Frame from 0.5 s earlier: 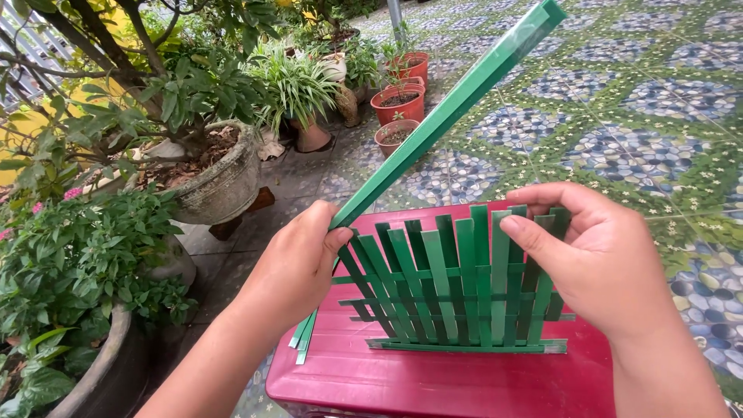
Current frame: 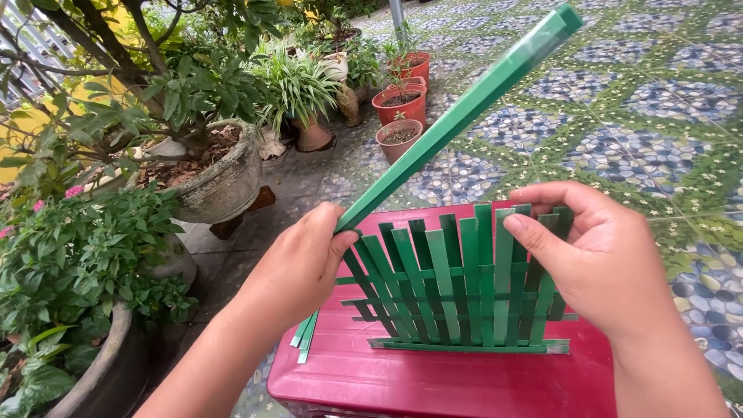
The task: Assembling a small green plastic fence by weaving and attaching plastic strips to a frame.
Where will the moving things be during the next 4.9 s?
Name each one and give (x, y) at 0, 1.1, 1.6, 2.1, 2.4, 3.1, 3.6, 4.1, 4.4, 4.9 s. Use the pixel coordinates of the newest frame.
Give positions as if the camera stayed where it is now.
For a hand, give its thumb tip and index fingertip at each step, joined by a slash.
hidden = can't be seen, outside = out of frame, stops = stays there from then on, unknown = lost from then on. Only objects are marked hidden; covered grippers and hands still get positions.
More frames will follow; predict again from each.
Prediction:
long green plastic edge strip: (445, 128) (465, 164) (466, 174) (466, 203) (470, 191) (468, 182) (473, 190) (479, 206) (473, 192) (470, 208)
left hand: (351, 234)/(327, 248) (365, 238)/(354, 237) (368, 238)/(348, 240) (383, 236)/(376, 223) (380, 233)/(368, 223) (376, 230)/(368, 223) (382, 235)/(363, 233) (394, 242)/(387, 233) (395, 236)/(377, 229) (394, 235)/(367, 240)
right hand: (516, 220)/(513, 199) (515, 221)/(513, 205) (514, 222)/(516, 214) (512, 223)/(516, 220) (511, 224)/(516, 220) (511, 224)/(516, 220) (513, 223)/(515, 221) (513, 224)/(516, 219) (511, 223)/(513, 220) (513, 224)/(518, 218)

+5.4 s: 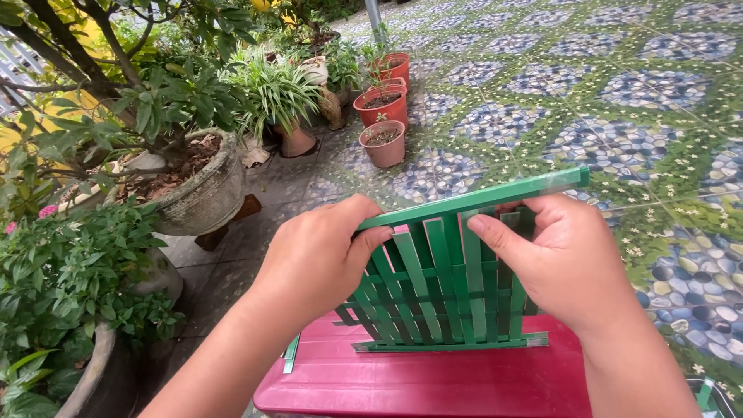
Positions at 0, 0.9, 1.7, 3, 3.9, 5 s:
left hand: (382, 228)/(368, 223) (380, 238)/(371, 230) (401, 233)/(379, 226) (411, 231)/(386, 227) (412, 233)/(383, 225) (422, 240)/(407, 211)
right hand: (477, 220)/(479, 215) (476, 220)/(479, 219) (475, 219)/(474, 218) (478, 221)/(479, 221) (504, 197)/(507, 196) (504, 200)/(507, 204)

